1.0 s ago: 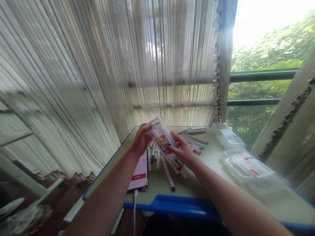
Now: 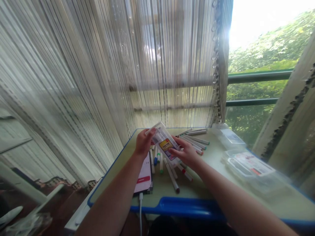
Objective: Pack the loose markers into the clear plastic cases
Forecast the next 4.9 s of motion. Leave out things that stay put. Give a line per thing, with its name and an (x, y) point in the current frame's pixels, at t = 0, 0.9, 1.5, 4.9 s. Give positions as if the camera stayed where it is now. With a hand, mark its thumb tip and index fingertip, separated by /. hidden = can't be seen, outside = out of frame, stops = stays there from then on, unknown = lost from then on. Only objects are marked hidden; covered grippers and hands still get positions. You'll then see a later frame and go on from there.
filled marker case with yellow label: (165, 143) (171, 134) (170, 134) (137, 121)
left hand: (155, 128)/(155, 133) (174, 146)/(170, 139) (171, 143)/(167, 136) (132, 133)/(133, 130)
right hand: (168, 150)/(168, 138) (175, 139)/(174, 134) (175, 143)/(174, 134) (158, 134)/(158, 132)

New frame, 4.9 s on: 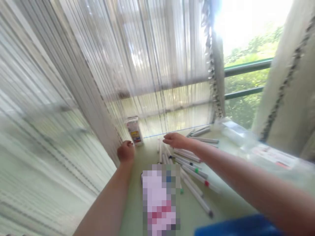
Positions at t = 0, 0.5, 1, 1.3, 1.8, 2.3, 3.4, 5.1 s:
narrow empty clear case: (235, 132) (235, 132) (226, 128) (221, 126) (192, 131) (185, 143) (195, 147) (192, 146)
left hand: (132, 147)/(132, 143) (184, 134)/(184, 135) (191, 147)/(190, 150) (182, 141)/(181, 142) (168, 135)/(161, 132) (172, 137)/(164, 131) (188, 150)/(180, 140) (163, 134)/(174, 146)
right hand: (164, 143)/(164, 140) (225, 130)/(228, 127) unknown

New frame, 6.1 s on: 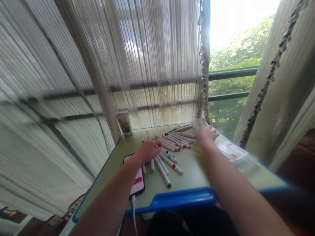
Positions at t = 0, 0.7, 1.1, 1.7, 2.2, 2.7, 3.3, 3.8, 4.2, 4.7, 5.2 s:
wide clear hinged case with handle: (236, 156) (226, 157) (205, 161) (151, 140) (154, 140) (149, 161) (139, 132) (139, 132) (140, 131) (144, 133) (148, 137)
white marker with lime green end: hidden hidden hidden hidden hidden hidden hidden hidden (162, 155) (163, 139) (164, 140)
left hand: (158, 148)/(162, 149) (160, 146)/(164, 148) (170, 147)/(169, 147) (149, 130)/(150, 123) (140, 140)/(149, 130) (148, 138)/(150, 138) (129, 126)/(135, 123) (128, 128)/(134, 126) (129, 128)/(134, 125) (133, 130)/(139, 129) (138, 132)/(144, 131)
right hand: (203, 131)/(204, 128) (214, 162)/(221, 147) (206, 157)/(204, 151) (157, 146)/(155, 136) (173, 120)/(171, 123) (173, 128)/(169, 132) (160, 167)/(168, 166) (168, 157)/(172, 158) (167, 160)/(171, 162) (166, 144)/(168, 150) (168, 145)/(172, 150)

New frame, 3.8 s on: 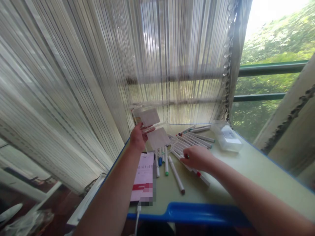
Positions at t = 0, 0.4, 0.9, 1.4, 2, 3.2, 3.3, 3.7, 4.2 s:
wide clear hinged case with handle: (155, 129) (156, 128) (160, 132) (163, 136) (166, 138) (165, 138) (164, 138) (161, 136) (157, 131)
white marker with lime green end: hidden (176, 156) (179, 139) (181, 140) (165, 153) (165, 156) (165, 156) (164, 154) (166, 147)
left hand: (142, 123)/(148, 121) (143, 123)/(148, 121) (147, 126)/(153, 125) (152, 128)/(158, 128) (154, 129)/(162, 129) (154, 130)/(162, 130) (153, 130)/(162, 129) (151, 130)/(158, 128) (146, 126)/(151, 123)
right hand: (183, 158)/(186, 160) (181, 162)/(185, 165) (182, 145)/(184, 151) (184, 146)/(188, 152) (176, 152)/(175, 151) (178, 153)/(173, 155) (178, 153)/(173, 155) (177, 154)/(171, 148) (183, 165)/(189, 167)

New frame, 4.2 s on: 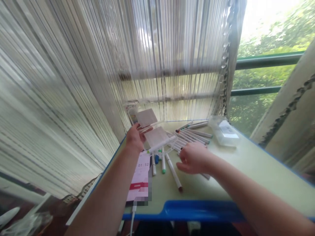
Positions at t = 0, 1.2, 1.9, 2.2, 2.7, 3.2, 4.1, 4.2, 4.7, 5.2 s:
wide clear hinged case with handle: (152, 128) (154, 129) (160, 132) (160, 131) (159, 133) (159, 132) (158, 134) (159, 133) (161, 134) (163, 133)
white marker with lime green end: (162, 144) (164, 145) (163, 154) (163, 152) (163, 153) (165, 150) (168, 148) (169, 148) (163, 154) (159, 157)
white marker with brown end: (174, 172) (181, 119) (162, 149) (162, 149) (161, 149) (161, 141) (177, 129) (172, 133) (167, 142) (163, 155)
left hand: (141, 124)/(146, 121) (142, 125)/(148, 122) (149, 125)/(156, 124) (149, 126)/(156, 124) (149, 125)/(156, 124) (147, 126)/(154, 125) (147, 128)/(153, 125) (147, 128)/(153, 125) (149, 128)/(158, 127) (152, 128)/(161, 127)
right hand: (180, 162)/(186, 164) (187, 130)/(187, 133) (175, 147)/(174, 146) (177, 145)/(171, 144) (177, 146)/(171, 145) (178, 139)/(175, 139) (188, 132)/(184, 127) (183, 138)/(177, 134) (171, 153)/(164, 150) (164, 160)/(160, 156)

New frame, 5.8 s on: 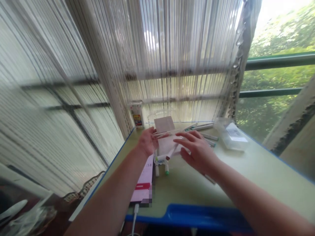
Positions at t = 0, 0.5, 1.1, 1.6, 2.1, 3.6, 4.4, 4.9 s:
wide clear hinged case with handle: (167, 135) (168, 136) (166, 135) (166, 135) (166, 135) (161, 133) (160, 133) (163, 134)
white marker with lime green end: (164, 157) (172, 156) (173, 153) (173, 153) (171, 153) (169, 150) (167, 149) (168, 152)
white marker with brown end: (172, 151) (171, 150) (171, 135) (174, 138) (170, 147) (168, 145) (166, 145) (167, 148)
white marker with red band: (209, 178) (209, 178) (209, 178) (209, 178) (209, 178) (201, 172) (199, 139) (196, 132)
left hand: (156, 129)/(165, 127) (156, 129)/(164, 129) (154, 128)/(162, 126) (154, 128)/(162, 126) (154, 128)/(162, 127) (149, 126)/(156, 125) (150, 127)/(156, 125) (152, 127)/(159, 126)
right hand: (182, 148)/(173, 142) (182, 146)/(177, 144) (185, 138)/(180, 134) (186, 133)/(183, 136) (182, 146)/(177, 146) (194, 166)/(197, 168) (193, 130)/(193, 135) (189, 134)/(187, 130)

